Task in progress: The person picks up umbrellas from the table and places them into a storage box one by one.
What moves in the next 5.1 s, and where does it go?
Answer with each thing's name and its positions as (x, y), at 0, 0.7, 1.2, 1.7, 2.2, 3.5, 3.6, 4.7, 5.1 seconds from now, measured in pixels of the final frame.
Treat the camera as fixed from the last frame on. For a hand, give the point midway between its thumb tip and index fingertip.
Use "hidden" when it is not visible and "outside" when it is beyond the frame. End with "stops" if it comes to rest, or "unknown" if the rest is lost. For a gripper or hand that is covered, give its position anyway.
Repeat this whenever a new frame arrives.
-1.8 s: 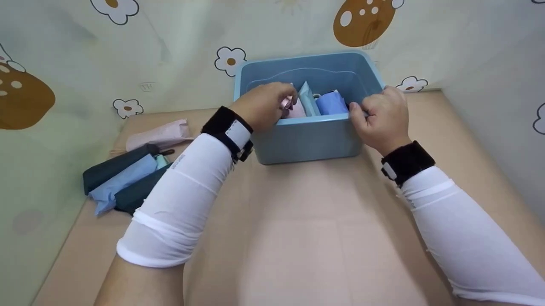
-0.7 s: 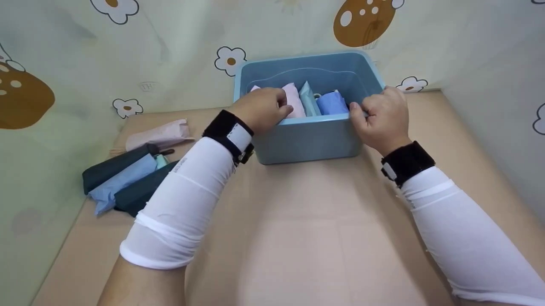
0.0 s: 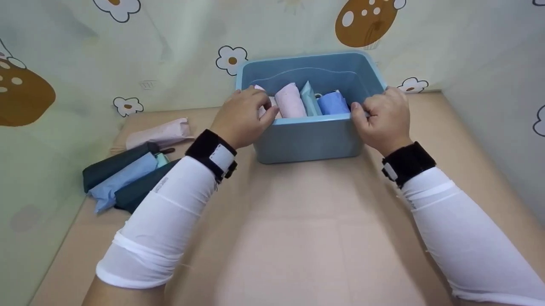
dark teal folded umbrella: (145, 187) (154, 183) (160, 180) (158, 180) (160, 180) (195, 163) (197, 162) (213, 131) (216, 126)
left hand: (270, 113) (200, 143) (168, 171) (170, 175) (170, 176) (214, 161) (215, 159) (226, 129) (226, 123)

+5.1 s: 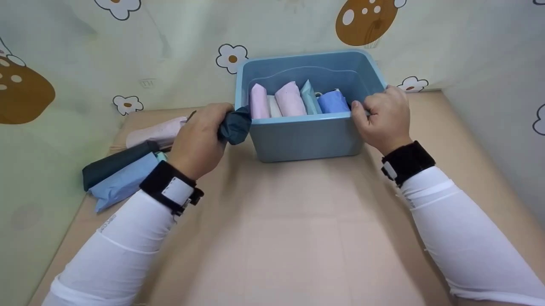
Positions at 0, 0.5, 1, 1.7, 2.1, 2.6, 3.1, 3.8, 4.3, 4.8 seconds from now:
dark teal folded umbrella: (216, 124) (223, 117) (232, 113) (242, 108) (252, 104) (270, 96) (296, 90) (322, 97) stops
left hand: (226, 121) (230, 116) (237, 111) (248, 107) (256, 101) (275, 98) (306, 96) (307, 100) (307, 90) (307, 124)

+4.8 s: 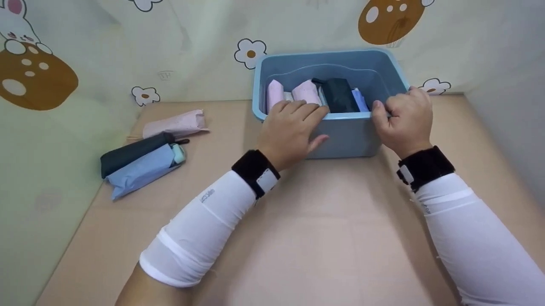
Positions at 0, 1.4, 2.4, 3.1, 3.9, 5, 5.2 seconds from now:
light blue folded umbrella with mint handle: (144, 169) (144, 167) (150, 168) (157, 157) (168, 140) (224, 100) (245, 95)
left hand: (325, 124) (167, 161) (163, 166) (169, 154) (180, 138) (232, 103) (251, 98)

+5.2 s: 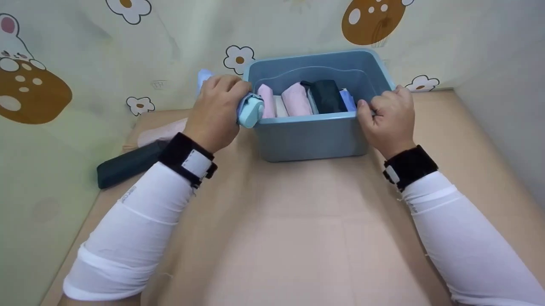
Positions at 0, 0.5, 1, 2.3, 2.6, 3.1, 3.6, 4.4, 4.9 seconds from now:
light blue folded umbrella with mint handle: (230, 99) (267, 92) (292, 91) (320, 95) (321, 95) (318, 92) (314, 96) stops
left hand: (238, 102) (279, 96) (304, 100) (329, 97) (328, 99) (337, 103) (340, 109) (285, 85) (209, 108)

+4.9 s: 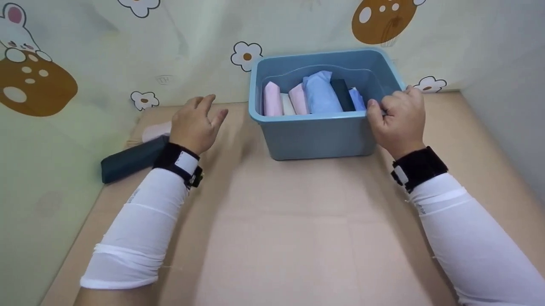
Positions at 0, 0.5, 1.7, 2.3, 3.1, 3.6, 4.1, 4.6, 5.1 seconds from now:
dark folded umbrella with strap: (135, 159) (135, 159) (138, 161) (162, 122) (247, 69) (310, 75) (347, 82) (357, 88) (372, 88)
left hand: (216, 104) (182, 135) (160, 153) (173, 118) (249, 74) (316, 83) (359, 89) (358, 100) (363, 99)

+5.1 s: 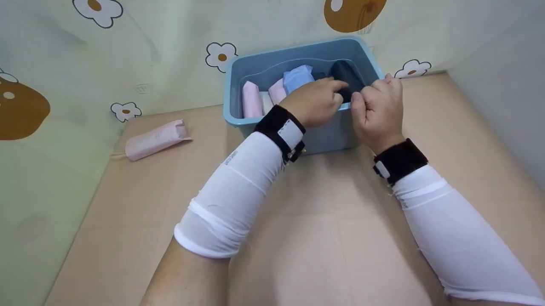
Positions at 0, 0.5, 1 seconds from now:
left hand: (341, 92) (341, 92) (312, 88)

